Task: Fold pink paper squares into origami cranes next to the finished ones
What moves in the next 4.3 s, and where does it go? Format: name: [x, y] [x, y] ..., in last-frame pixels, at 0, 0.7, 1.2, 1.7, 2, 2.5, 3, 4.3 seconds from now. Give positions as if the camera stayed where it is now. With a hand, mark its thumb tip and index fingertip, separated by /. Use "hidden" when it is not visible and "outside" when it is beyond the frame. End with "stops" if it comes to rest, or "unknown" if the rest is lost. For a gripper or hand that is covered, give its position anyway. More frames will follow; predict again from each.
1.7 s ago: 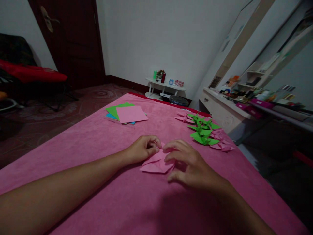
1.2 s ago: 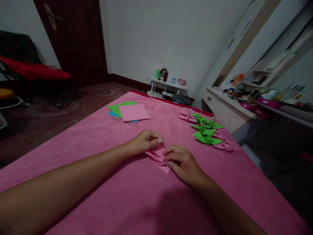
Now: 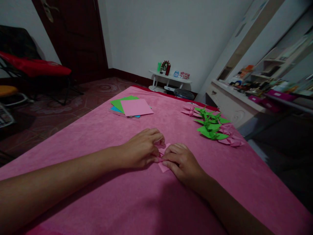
left hand: [161, 161]/[160, 160] [156, 154]/[155, 158] [156, 155]/[157, 158] [156, 153]/[155, 156] [156, 153]/[154, 156] [155, 153]/[153, 156] [158, 154]/[156, 158] [158, 156]/[157, 159]
right hand: [164, 162]/[162, 163] [165, 156]/[167, 165] [164, 157]/[167, 164] [166, 157]/[169, 163] [169, 157]/[170, 162] [173, 157]/[175, 162] [173, 159]/[173, 163] [182, 163]/[180, 166]

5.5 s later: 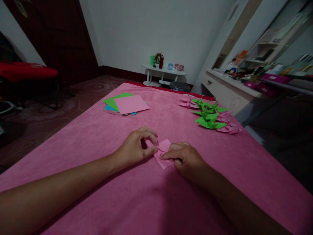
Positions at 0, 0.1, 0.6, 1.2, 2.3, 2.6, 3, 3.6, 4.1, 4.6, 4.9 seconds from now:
partly folded pink origami paper: [161, 152] [161, 152] [161, 151] [162, 150] [171, 157] [168, 161] [168, 164] [171, 157] [170, 153] [170, 152] [169, 155]
left hand: [155, 148]/[158, 145] [155, 147]/[158, 141] [155, 152]/[159, 133] [158, 153]/[157, 130] [177, 143]/[172, 145] [172, 140]/[171, 145] [170, 137]/[167, 145] [177, 151]/[175, 145] [173, 144]/[172, 141] [174, 144]/[172, 143] [174, 144]/[168, 144]
right hand: [177, 160]/[159, 159] [177, 160]/[159, 159] [178, 161]/[159, 157] [176, 160]/[163, 161] [176, 143]/[176, 146] [171, 148]/[176, 151] [170, 152]/[173, 152] [176, 145]/[177, 143] [175, 146]/[178, 135] [174, 145]/[175, 138] [173, 146]/[174, 142]

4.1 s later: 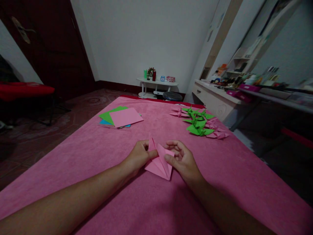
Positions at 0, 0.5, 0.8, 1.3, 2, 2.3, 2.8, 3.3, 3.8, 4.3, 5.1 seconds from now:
partly folded pink origami paper: [160, 162] [161, 161] [160, 164] [162, 167] [164, 169] [164, 168] [164, 165] [165, 164] [164, 166] [159, 168] [157, 183]
left hand: [163, 153]/[163, 150] [164, 153]/[163, 152] [164, 153]/[159, 153] [164, 156]/[162, 155] [165, 157]/[162, 154] [164, 155]/[164, 153] [164, 151]/[164, 150] [167, 152]/[165, 153] [166, 151]/[157, 157] [165, 150]/[161, 153] [170, 170]/[163, 170]
right hand: [164, 155]/[168, 144] [164, 154]/[165, 147] [162, 155]/[164, 151] [163, 154]/[165, 155] [165, 155]/[167, 155] [165, 154]/[168, 153] [166, 152]/[168, 151] [166, 152]/[169, 152] [166, 153]/[168, 155] [166, 152]/[170, 159] [169, 154]/[169, 158]

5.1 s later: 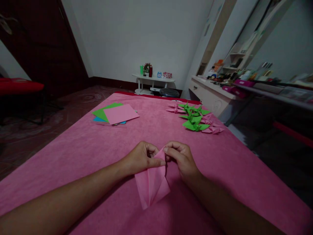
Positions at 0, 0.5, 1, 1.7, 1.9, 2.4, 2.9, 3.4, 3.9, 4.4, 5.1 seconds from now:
partly folded pink origami paper: [153, 178] [155, 164] [156, 158] [156, 157] [157, 157] [158, 158] [158, 156] [156, 158] [156, 151] [156, 149] [158, 149]
left hand: [166, 165]/[159, 166] [160, 144]/[154, 147] [158, 139]/[153, 148] [159, 146]/[152, 152] [160, 146]/[151, 152] [160, 148]/[155, 151] [160, 146]/[152, 153] [159, 149]/[153, 153] [156, 142]/[155, 146] [156, 140]/[153, 144] [155, 142]/[157, 143]
right hand: [164, 150]/[165, 154] [157, 153]/[161, 150] [160, 149]/[165, 145] [161, 146]/[163, 146] [161, 146]/[162, 150] [163, 147]/[164, 150] [164, 146]/[164, 149] [161, 147]/[163, 152] [158, 151]/[160, 155] [156, 151]/[159, 158] [155, 152]/[154, 151]

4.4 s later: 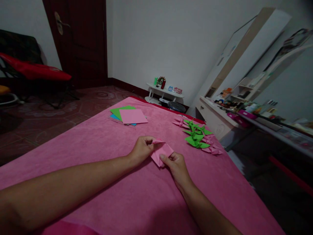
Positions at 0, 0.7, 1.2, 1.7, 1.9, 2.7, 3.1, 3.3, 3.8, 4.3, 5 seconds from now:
partly folded pink origami paper: [161, 153] [163, 153] [164, 158] [163, 156] [165, 147] [172, 163] [165, 163] [166, 159] stops
left hand: [163, 145]/[159, 149] [161, 147]/[163, 148] [164, 152]/[166, 153] [166, 152]/[165, 152] [163, 145]/[158, 147] [167, 148]/[165, 151] [161, 156]/[166, 157] [158, 164]/[165, 168] [156, 167]/[163, 164] [162, 156]/[153, 159] [156, 160]/[159, 163]
right hand: [161, 155]/[162, 162] [160, 155]/[159, 154] [161, 160]/[163, 159] [169, 154]/[169, 151] [168, 152]/[169, 150] [175, 163]/[173, 161] [167, 159]/[166, 158] [167, 160]/[165, 155] [168, 168]/[166, 166] [169, 160]/[170, 167] [166, 164]/[169, 168]

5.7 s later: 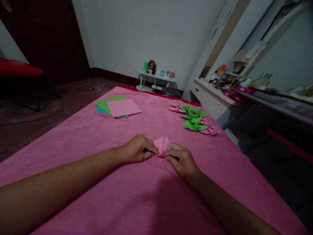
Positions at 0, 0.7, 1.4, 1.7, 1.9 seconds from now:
partly folded pink origami paper: [162, 147] [163, 150] [162, 154] stops
left hand: [155, 155]/[161, 157] [152, 157]/[162, 161] [142, 161]/[159, 169] [141, 162]/[158, 171] unknown
right hand: [165, 156]/[160, 156] [167, 159]/[160, 160] [171, 168]/[163, 167] [174, 170]/[163, 169] [176, 170]/[165, 169]

